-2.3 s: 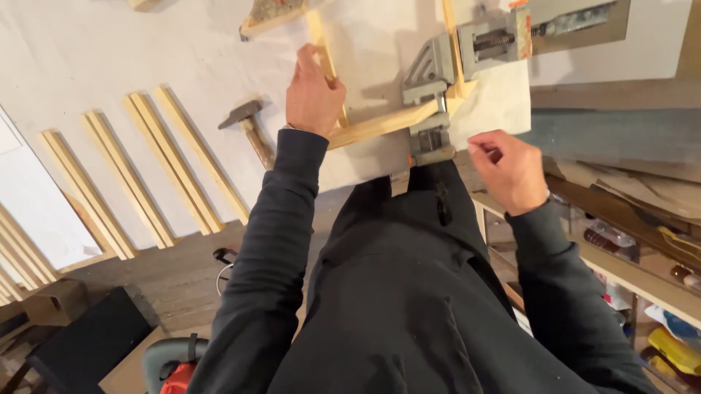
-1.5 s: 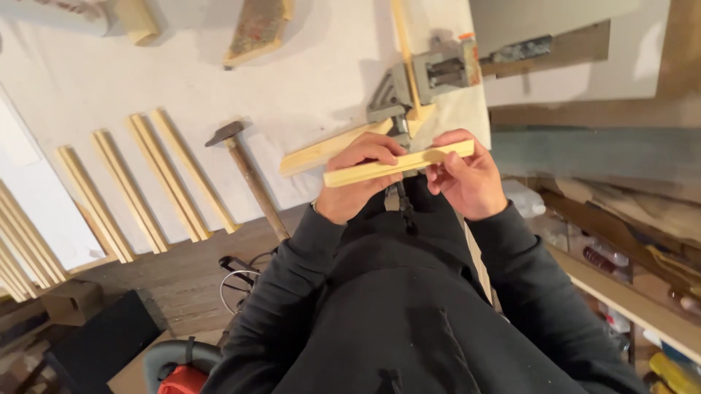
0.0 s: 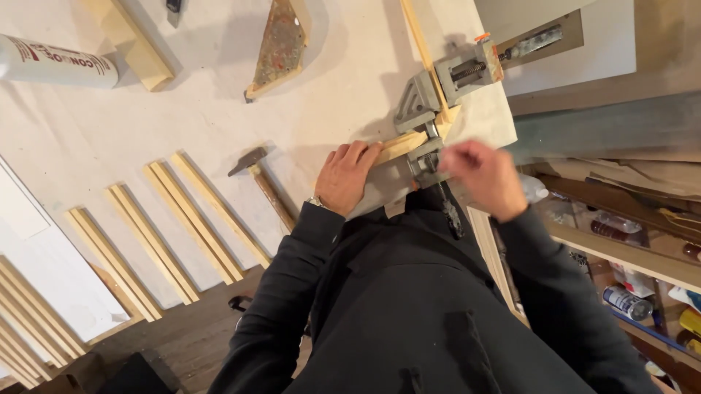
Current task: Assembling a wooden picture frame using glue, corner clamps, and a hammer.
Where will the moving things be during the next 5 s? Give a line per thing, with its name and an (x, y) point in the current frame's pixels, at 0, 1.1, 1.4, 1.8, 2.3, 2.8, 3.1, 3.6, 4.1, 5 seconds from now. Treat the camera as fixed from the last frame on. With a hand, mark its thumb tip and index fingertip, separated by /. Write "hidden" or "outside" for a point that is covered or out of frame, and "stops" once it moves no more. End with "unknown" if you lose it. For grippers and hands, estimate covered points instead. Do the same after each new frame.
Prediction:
short grooved wooden molding: (380, 155) (389, 144) (389, 144) (389, 144) (389, 144) (389, 144) (374, 150) (375, 152) (377, 151) (402, 135)
paint-stained triangular block: (280, 49) (280, 49) (275, 35) (384, 75) (407, 80) (402, 76) (390, 95) (384, 113) (391, 101) (386, 89)
gray metal corner clamp: (436, 109) (436, 109) (436, 109) (436, 109) (436, 109) (436, 109) (436, 109) (436, 109) (436, 109) (416, 104)
long thin wooden molding: (424, 55) (416, 47) (418, 56) (406, 52) (403, 45) (399, 44) (389, 45) stops
left hand: (362, 170)/(379, 144) (373, 136)/(370, 107) (287, 58)/(237, 17) (393, 114)/(359, 65) (413, 123)/(387, 66) (406, 124)/(371, 63) (351, 186)/(344, 131) (331, 172)/(340, 151) (332, 187)/(301, 153) (405, 119)/(359, 72)
right hand: (452, 159)/(447, 155) (403, 19)/outside (403, 19)/(414, 22) (392, 20)/(399, 28) (392, 19)/(401, 27) (391, 19)/(403, 27) (398, 70)/(393, 31) (407, 130)/(375, 96) (474, 125)/(483, 113) (422, 212)/(429, 203)

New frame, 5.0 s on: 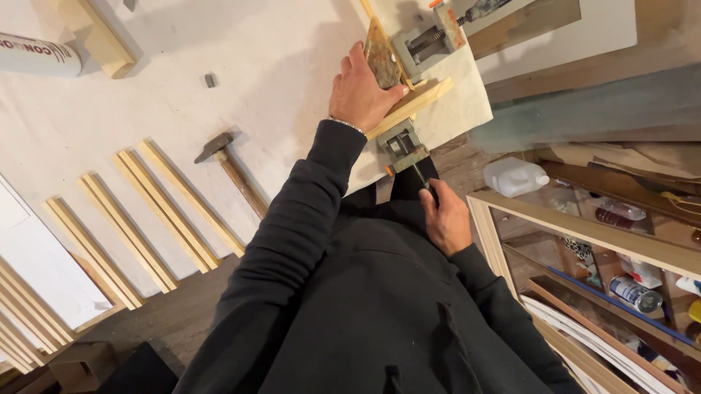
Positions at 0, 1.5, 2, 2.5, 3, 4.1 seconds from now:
paint-stained triangular block: (383, 60) (392, 60) (387, 90) stops
gray metal corner clamp: (416, 77) (420, 72) (432, 44) (433, 29) (430, 40) (443, 29)
long thin wooden molding: (380, 27) (380, 27) (401, 2) (403, 34) (403, 34) outside
left hand: (403, 91)/(355, 42) (412, 83)/(363, 33) outside (406, 4)/outside (399, 5)/outside (415, 53)/outside
right hand: (422, 191)/(429, 181) (408, 181)/(414, 191) (528, 55)/(534, 54) outside (492, 1)/outside outside

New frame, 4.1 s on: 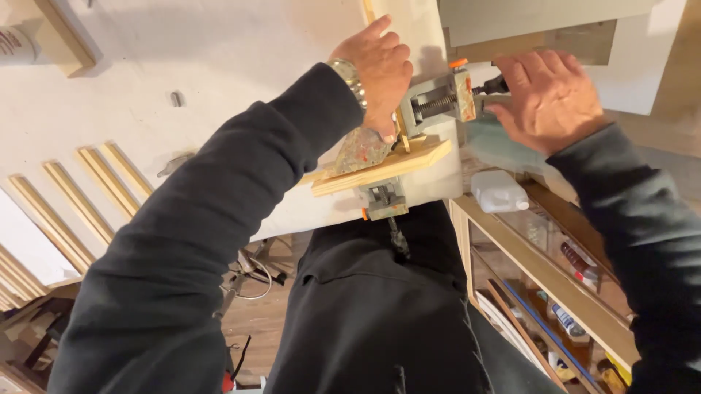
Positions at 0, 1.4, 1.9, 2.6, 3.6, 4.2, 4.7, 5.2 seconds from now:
short grooved wooden molding: (380, 171) (380, 171) (380, 171) (380, 171) (353, 181) (345, 181) (337, 173) (341, 167)
gray metal corner clamp: (419, 124) (413, 132) (410, 122) (409, 119) (414, 133) (414, 133) (390, 132) (400, 140)
flat mitered wooden strip: (389, 158) (389, 158) (368, 153) (367, 149) (357, 161) (356, 163) (355, 150) (355, 148)
left hand: (387, 138)/(389, 73) (302, 174)/(299, 169) (298, 183)/(296, 182) (308, 180)/(306, 175) (312, 182)/(309, 177) (317, 182)/(313, 177) (308, 179)/(312, 166) (311, 188)/(309, 166)
right hand: (493, 108)/(503, 61) (465, 211)/(473, 203) (375, 236)/(382, 241) (379, 234)/(398, 230) (361, 203)/(384, 179) (377, 218)/(397, 204) (409, 234)/(394, 241) (411, 239)/(394, 248)

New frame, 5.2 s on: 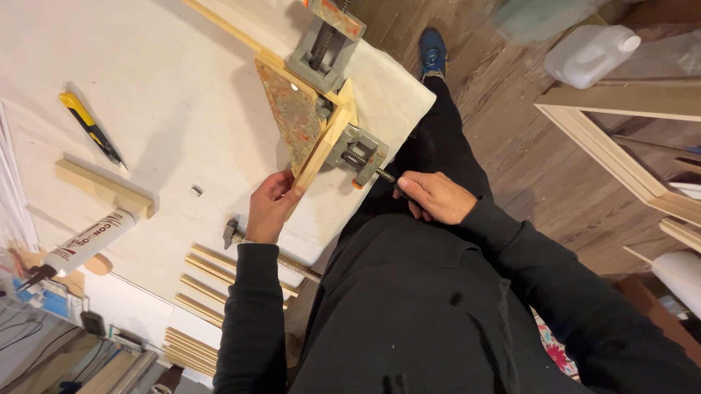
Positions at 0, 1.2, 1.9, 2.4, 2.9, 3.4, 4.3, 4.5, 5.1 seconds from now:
short grooved wooden molding: (320, 156) (313, 161) (310, 170) (294, 179) (298, 169) (244, 251) stops
gray metal corner clamp: (331, 101) (325, 104) (303, 112) (303, 112) (303, 112) (329, 105) (306, 142) (282, 163) (286, 153)
flat mitered wooden strip: (323, 134) (315, 136) (313, 148) (306, 152) (298, 150) (240, 243) stops
left hand: (301, 188)/(295, 173) (288, 184)/(293, 177) (288, 188)/(294, 181) (287, 185)/(293, 177) (286, 180)/(292, 174) (355, 241)/(363, 236) (369, 220)/(366, 220) (347, 231)/(341, 235) (193, 204)/(177, 206)
right hand: (403, 180)/(401, 198) (388, 190)/(399, 192) (371, 157)/(376, 132) (347, 130)/(335, 106) (373, 72)/(387, 96) (379, 21)/outside (352, 83)/(338, 50) (323, 93)/(290, 63) (406, 88)/(440, 103)

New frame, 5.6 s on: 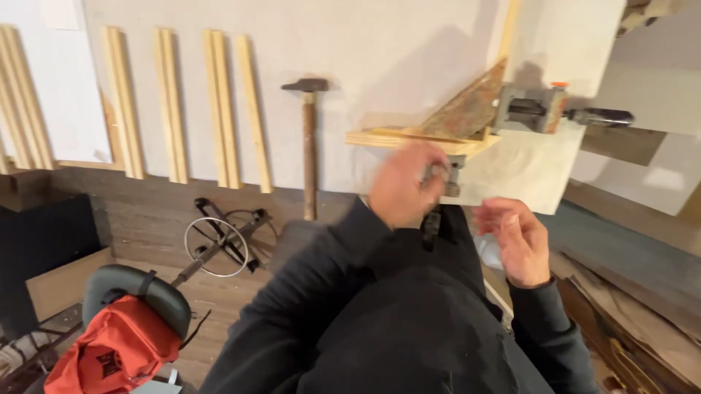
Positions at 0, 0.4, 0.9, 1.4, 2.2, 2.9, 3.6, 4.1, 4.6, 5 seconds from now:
wooden-handled hammer: (310, 142) (310, 142) (310, 142) (310, 142) (310, 142) (310, 142) (332, 154) (341, 131) (505, 204) (563, 216)
small gray strip of nails: (429, 175) (413, 227) (415, 213) (426, 208) (426, 203) (423, 202) (432, 39) stops
left hand: (439, 175)/(441, 163) (408, 237)/(411, 228) (416, 223)/(422, 214) (422, 211)/(431, 205) (419, 206)/(431, 199) (421, 210)/(421, 201) (327, 203)/(316, 205) (310, 225)/(296, 230) (463, 250)/(460, 245) (510, 264)/(510, 260)
right hand: (508, 206)/(486, 211) (428, 229)/(429, 224) (434, 217)/(443, 214) (444, 208)/(447, 204) (433, 208)/(445, 206) (432, 204)/(444, 199) (337, 219)/(359, 226) (335, 179)/(344, 193) (464, 248)/(461, 244) (507, 254)/(506, 252)

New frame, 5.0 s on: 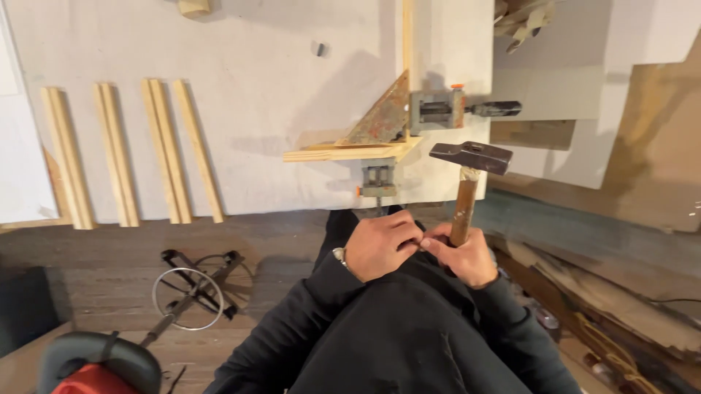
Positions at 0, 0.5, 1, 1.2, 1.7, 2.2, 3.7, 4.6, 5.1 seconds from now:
short grooved wooden molding: (345, 154) (345, 154) (345, 154) (345, 154) (336, 167) (301, 131) stops
paint-stained triangular block: (382, 116) (382, 116) (382, 116) (382, 116) (384, 118) (349, 83) stops
gray metal corner clamp: (414, 128) (414, 128) (414, 128) (414, 128) (415, 127) (381, 87) stops
long thin wooden molding: (409, 49) (409, 49) (409, 49) (409, 49) (403, 72) (369, 59) (366, 37) stops
flat mitered wooden strip: (356, 146) (356, 146) (356, 146) (356, 146) (326, 161) (289, 126) stops
wooden-handled hammer: (466, 197) (476, 181) (492, 184) (498, 207) (497, 208) (497, 214) (457, 190) (389, 157) (414, 146)
left hand: (417, 247)/(415, 243) (424, 243)/(420, 238) (396, 159)/(396, 161) (400, 158)/(399, 158) (397, 157)/(396, 157) (363, 118)/(363, 121) stops
right hand: (426, 241)/(426, 240) (436, 231)/(435, 233) (464, 224)/(462, 233) (475, 243)/(478, 253) (477, 243)/(482, 257) (479, 246)/(485, 259) (454, 230)/(465, 234) (407, 201)/(416, 167) (418, 201)/(434, 170)

